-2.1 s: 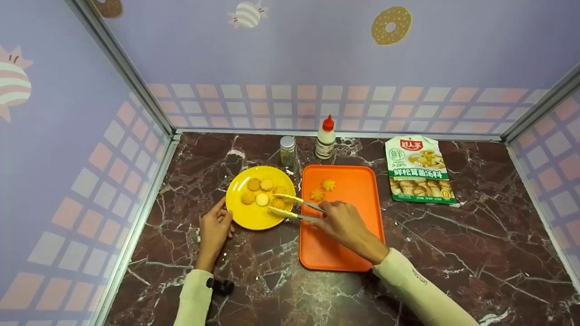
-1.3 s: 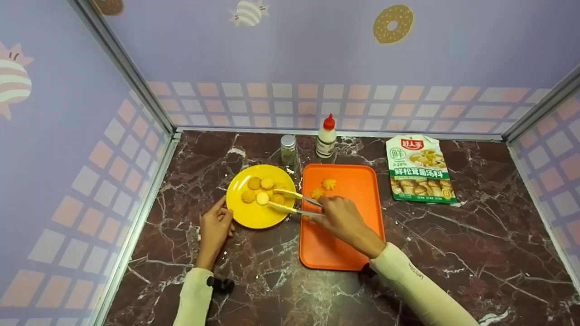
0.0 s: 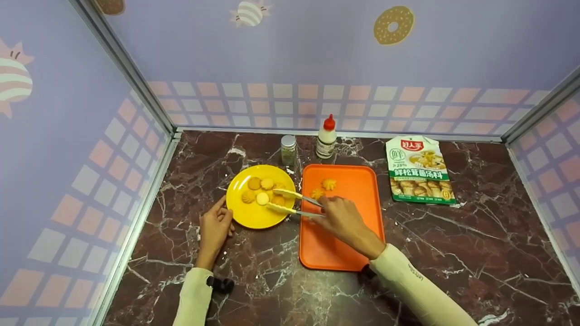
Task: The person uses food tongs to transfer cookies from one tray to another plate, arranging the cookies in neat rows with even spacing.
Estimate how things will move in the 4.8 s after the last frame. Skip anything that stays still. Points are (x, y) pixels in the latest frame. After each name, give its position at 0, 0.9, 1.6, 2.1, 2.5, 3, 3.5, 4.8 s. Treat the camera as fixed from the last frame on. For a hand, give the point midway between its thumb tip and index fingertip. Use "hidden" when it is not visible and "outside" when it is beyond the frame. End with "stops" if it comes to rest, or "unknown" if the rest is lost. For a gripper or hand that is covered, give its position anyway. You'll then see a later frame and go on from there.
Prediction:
metal tongs with yellow tips: (299, 205) (317, 202) (331, 202) (334, 201) (335, 201) stops
right hand: (311, 209) (327, 208) (340, 208) (343, 207) (344, 207) (347, 211) stops

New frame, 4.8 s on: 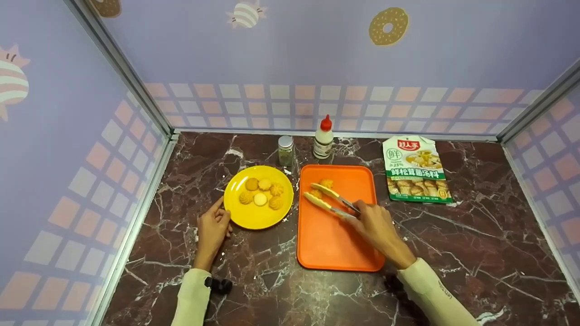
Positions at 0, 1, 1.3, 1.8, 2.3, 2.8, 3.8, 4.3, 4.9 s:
metal tongs with yellow tips: (335, 203) (333, 204) (332, 204) (325, 203) (317, 203) (310, 202) (299, 206) (292, 209) (285, 211)
leaf-shaped golden cookie: (315, 194) (313, 194) (311, 194) (304, 195) (296, 195) (289, 195) (278, 198) (272, 203) (265, 205)
right hand: (345, 210) (344, 211) (341, 211) (336, 211) (328, 209) (320, 210) (309, 213) (304, 216) (298, 216)

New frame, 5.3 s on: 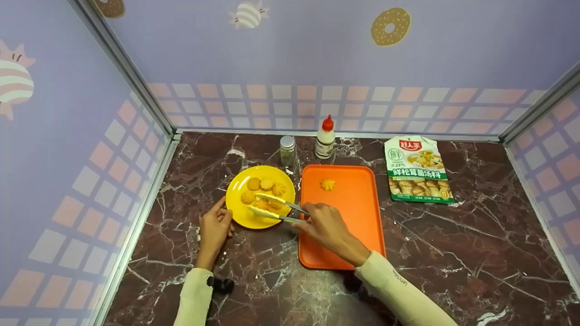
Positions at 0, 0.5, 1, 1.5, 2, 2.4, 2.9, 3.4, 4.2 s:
metal tongs with yellow tips: (283, 210) (277, 209) (272, 209) (266, 210) (267, 210) (268, 211) (280, 204) (301, 199) (328, 196)
leaf-shaped golden cookie: (262, 205) (256, 202) (252, 202) (247, 205) (248, 206) (249, 208) stops
right hand: (294, 214) (287, 213) (284, 212) (279, 215) (280, 214) (281, 214) (291, 209) (310, 206) (337, 203)

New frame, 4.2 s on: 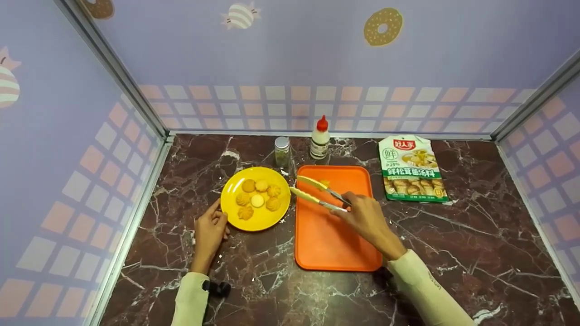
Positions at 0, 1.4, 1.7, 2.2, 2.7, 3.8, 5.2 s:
metal tongs with yellow tips: (324, 197) (346, 194) stops
right hand: (333, 203) (354, 202) (356, 201) (355, 201) (355, 200) (356, 199) (354, 204)

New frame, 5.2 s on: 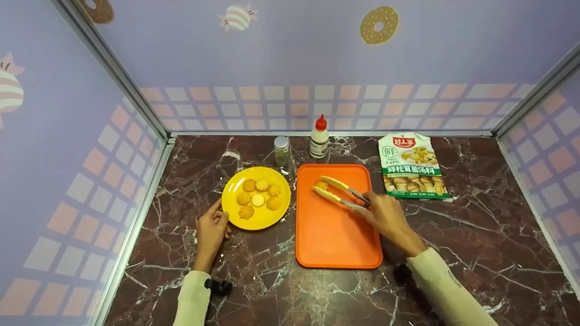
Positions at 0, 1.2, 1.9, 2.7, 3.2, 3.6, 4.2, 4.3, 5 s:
metal tongs with yellow tips: (345, 195) (340, 194) (340, 196) (336, 200) (331, 203) (327, 204) (322, 203) (321, 203) (310, 204)
leaf-shaped golden cookie: (322, 185) (319, 186) (318, 188) (314, 192) (309, 194) (304, 195) (298, 194) (297, 194) (287, 196)
right hand: (354, 202) (348, 202) (350, 203) (346, 207) (342, 209) (338, 209) (332, 209) (330, 208) (321, 210)

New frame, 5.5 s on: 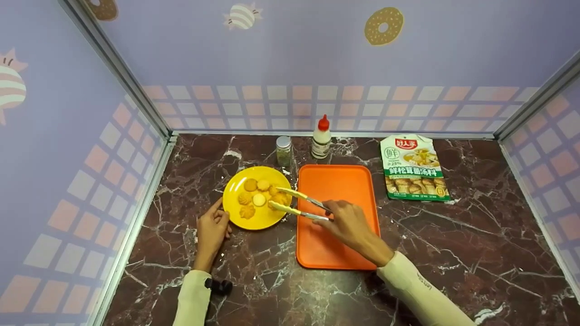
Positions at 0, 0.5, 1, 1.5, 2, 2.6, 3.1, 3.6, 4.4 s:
metal tongs with yellow tips: (304, 206) (297, 207) (292, 209) (287, 213) (285, 215) (286, 215) (292, 212) (308, 208) (339, 201)
leaf-shaped golden cookie: (282, 198) (274, 200) (268, 204) (264, 209) (263, 211) stops
right hand: (315, 212) (308, 212) (303, 214) (299, 217) (297, 219) (298, 219) (303, 217) (319, 215) (350, 211)

